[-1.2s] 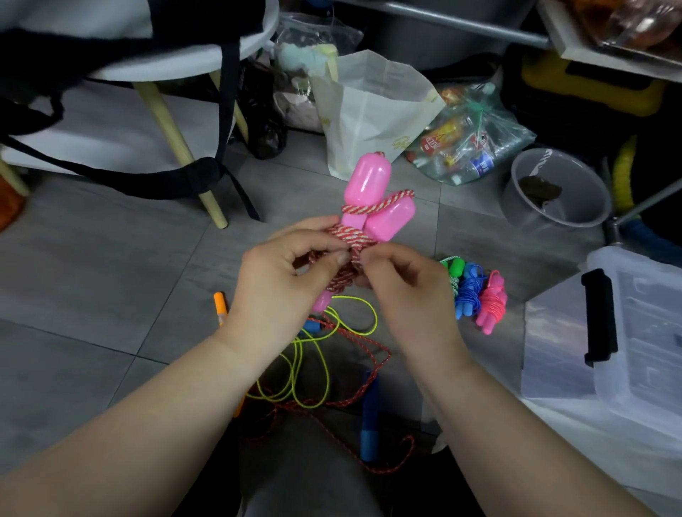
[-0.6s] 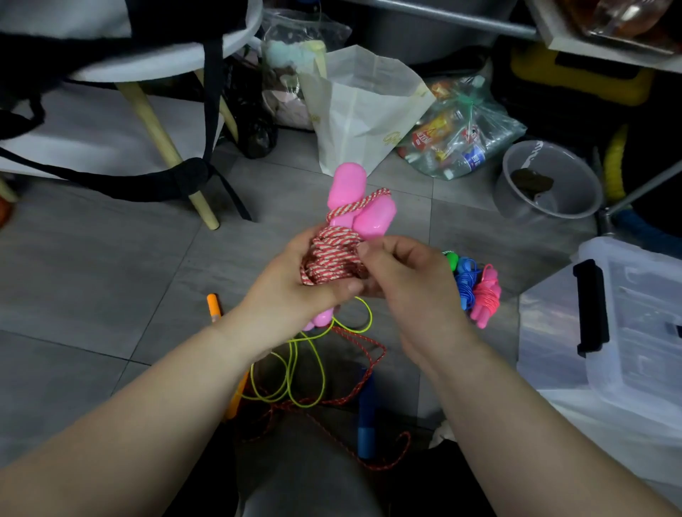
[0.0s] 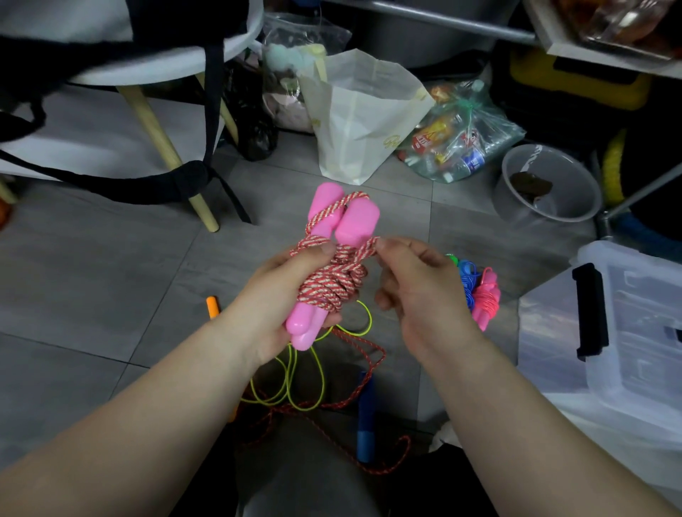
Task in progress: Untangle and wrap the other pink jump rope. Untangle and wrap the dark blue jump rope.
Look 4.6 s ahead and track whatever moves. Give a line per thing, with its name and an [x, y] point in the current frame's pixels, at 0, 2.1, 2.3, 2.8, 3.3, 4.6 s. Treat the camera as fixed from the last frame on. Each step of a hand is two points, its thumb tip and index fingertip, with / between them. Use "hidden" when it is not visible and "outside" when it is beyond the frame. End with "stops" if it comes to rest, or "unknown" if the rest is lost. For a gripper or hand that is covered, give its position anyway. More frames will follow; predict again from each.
pink jump rope with red-and-white cord: [332, 273] [466, 289] [448, 335] [431, 340] [435, 345] [435, 345]
dark blue jump rope with red cord: [355, 394] [355, 394] [355, 394] [355, 394] [355, 394] [446, 317]
orange-handled jump rope with yellow cord: [286, 371] [286, 371] [286, 371] [286, 371] [278, 350] [288, 424]
left hand: [341, 249]/[349, 255] [391, 304]/[391, 305] unknown
right hand: [370, 240]/[376, 255] [448, 298]/[453, 291] [436, 345]/[437, 340] [426, 346]/[443, 340] [400, 375]/[404, 373] [478, 309]/[498, 312]

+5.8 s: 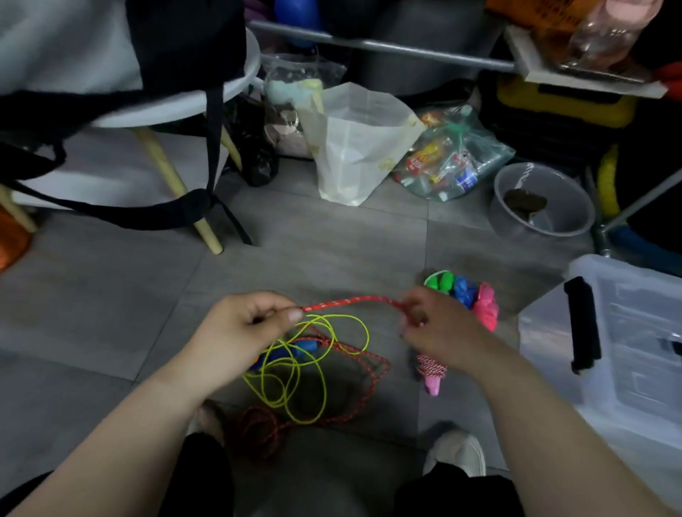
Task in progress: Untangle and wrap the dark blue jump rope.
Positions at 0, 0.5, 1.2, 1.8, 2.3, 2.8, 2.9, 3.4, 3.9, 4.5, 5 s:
dark blue jump rope with red cord: [352, 302] [349, 284] [327, 287] [328, 320] [383, 259] [305, 317] [307, 323] [336, 289] [363, 258] [322, 325] [352, 286]
orange-handled jump rope with yellow cord: [296, 365] [298, 369] [301, 375] [230, 393] [307, 404] stops
left hand: [311, 310]/[307, 327] [239, 301]/[238, 311] [251, 314]/[243, 329] [295, 314]/[300, 326] [240, 295]/[239, 308] [312, 326]/[315, 333] [312, 332]/[314, 338] [287, 363]/[288, 302] [242, 296]/[247, 309] [325, 342]/[321, 332] [258, 331]/[245, 331]
right hand: [396, 321]/[389, 304] [460, 270]/[452, 279] [405, 267]/[400, 289] [362, 327]/[375, 256] [539, 237]/[533, 246] [301, 348]/[296, 296] [299, 334]/[295, 336] [335, 298]/[319, 309] [500, 224]/[479, 251] [304, 338]/[301, 318] [455, 248]/[439, 272]

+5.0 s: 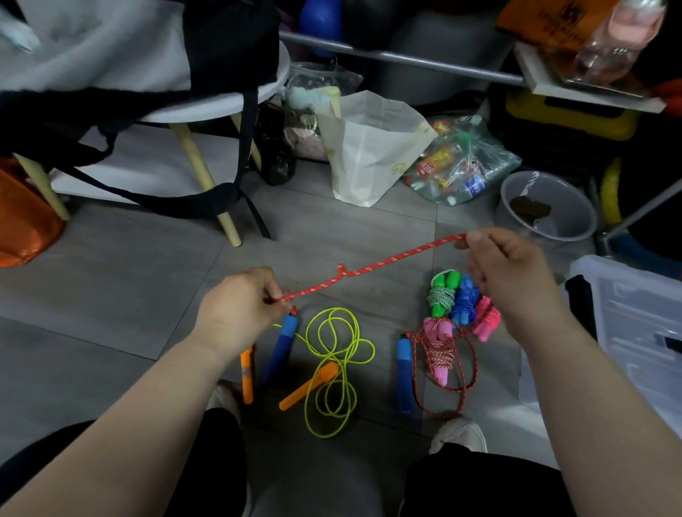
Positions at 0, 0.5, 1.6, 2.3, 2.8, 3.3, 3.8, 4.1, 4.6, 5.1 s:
dark blue jump rope with red cord: [373, 267] [346, 272] [306, 281] [361, 251] [349, 296] [384, 288] [398, 339] [316, 332] [288, 321] [257, 351]
left hand: [290, 301]/[281, 299] [354, 249]/[351, 217] [272, 222]/[298, 217] [191, 220]/[205, 211] [332, 254]/[363, 257] [355, 285]/[379, 306] [410, 376]/[411, 353] [343, 300]/[342, 316] [307, 302]/[309, 313] [295, 317]/[296, 323]
right hand: [467, 230]/[454, 247] [361, 290]/[353, 302] [390, 290]/[395, 249] [514, 260]/[499, 261] [385, 312]/[391, 266] [393, 288]/[377, 284] [414, 267]/[409, 276] [432, 259]/[430, 250] [407, 374]/[405, 376] [382, 370]/[389, 369]

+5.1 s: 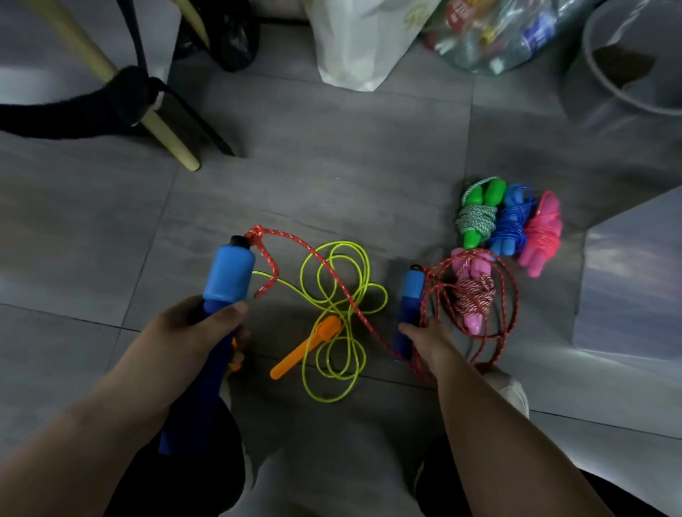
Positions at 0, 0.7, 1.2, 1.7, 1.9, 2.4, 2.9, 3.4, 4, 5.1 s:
dark blue jump rope with red cord: [213, 336] [300, 415] [204, 389] [321, 456] [308, 414] [307, 414] [262, 497] outside [386, 497] [266, 283]
left hand: [247, 300]/[248, 312] [358, 442]/[328, 395] outside/[187, 487] [345, 447]/[355, 456] [251, 275]/[263, 302] [351, 370]/[378, 347] unknown
right hand: [398, 325]/[406, 321] [331, 420]/[324, 353] [627, 283]/[616, 286] [395, 301]/[405, 317] [338, 371]/[346, 355] [325, 331]/[335, 306] [431, 214]/[436, 170] [380, 375]/[352, 305] [421, 223]/[418, 252] [303, 345]/[279, 315]

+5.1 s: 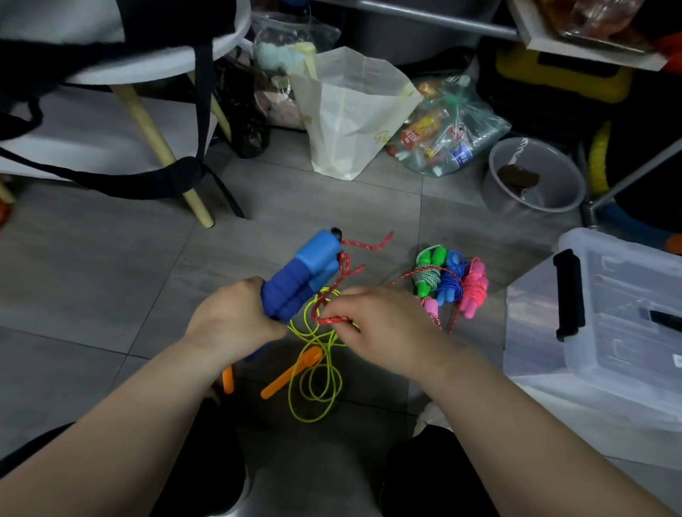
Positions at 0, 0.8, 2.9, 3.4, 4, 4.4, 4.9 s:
dark blue jump rope with red cord: [298, 282] [311, 273] [325, 312] [293, 260] [288, 266] [276, 248] [282, 271]
left hand: [286, 318]/[273, 305] [323, 316]/[316, 293] [293, 369]/[310, 334] [296, 303]/[303, 284] [303, 302]/[294, 281] [290, 294]/[293, 265] [287, 301]/[291, 284]
right hand: [321, 305]/[305, 298] [374, 270]/[379, 244] [334, 314]/[353, 289] [319, 294]/[310, 289] [350, 268]/[353, 281] [350, 283]/[341, 264] [341, 285]/[340, 280]

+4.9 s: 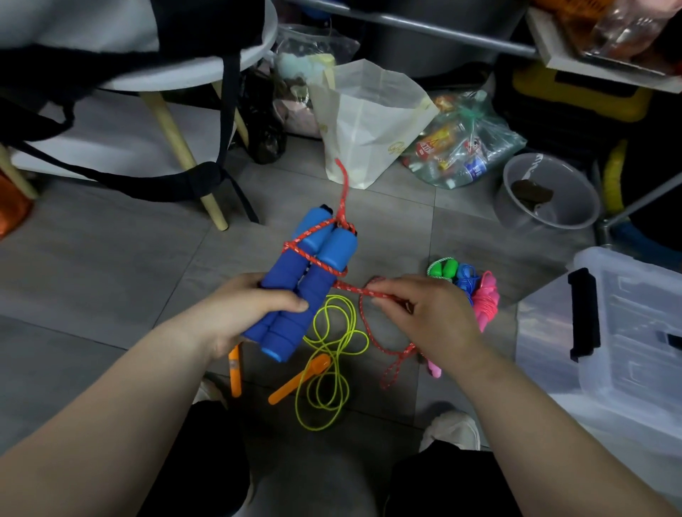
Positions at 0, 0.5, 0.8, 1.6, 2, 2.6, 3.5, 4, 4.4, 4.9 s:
dark blue jump rope with red cord: [304, 280] [328, 366] [349, 423] [312, 249] [279, 254] [353, 390] [321, 242] [289, 271] [336, 355] [371, 363]
left hand: [309, 311]/[311, 293] [309, 378]/[315, 354] [321, 406]/[335, 381] [323, 287]/[296, 249] [283, 280]/[257, 243] [330, 401]/[358, 365] [328, 279]/[319, 255] [287, 294]/[272, 256] [319, 368]/[332, 333] [316, 400]/[346, 341]
right hand: [362, 297]/[359, 291] [348, 332]/[337, 324] [360, 344]/[359, 336] [360, 308]/[346, 286] [358, 319]/[356, 323] [369, 307]/[365, 302] [359, 298]/[348, 296] [357, 320]/[355, 325] [369, 307]/[364, 302] [371, 315]/[386, 312]

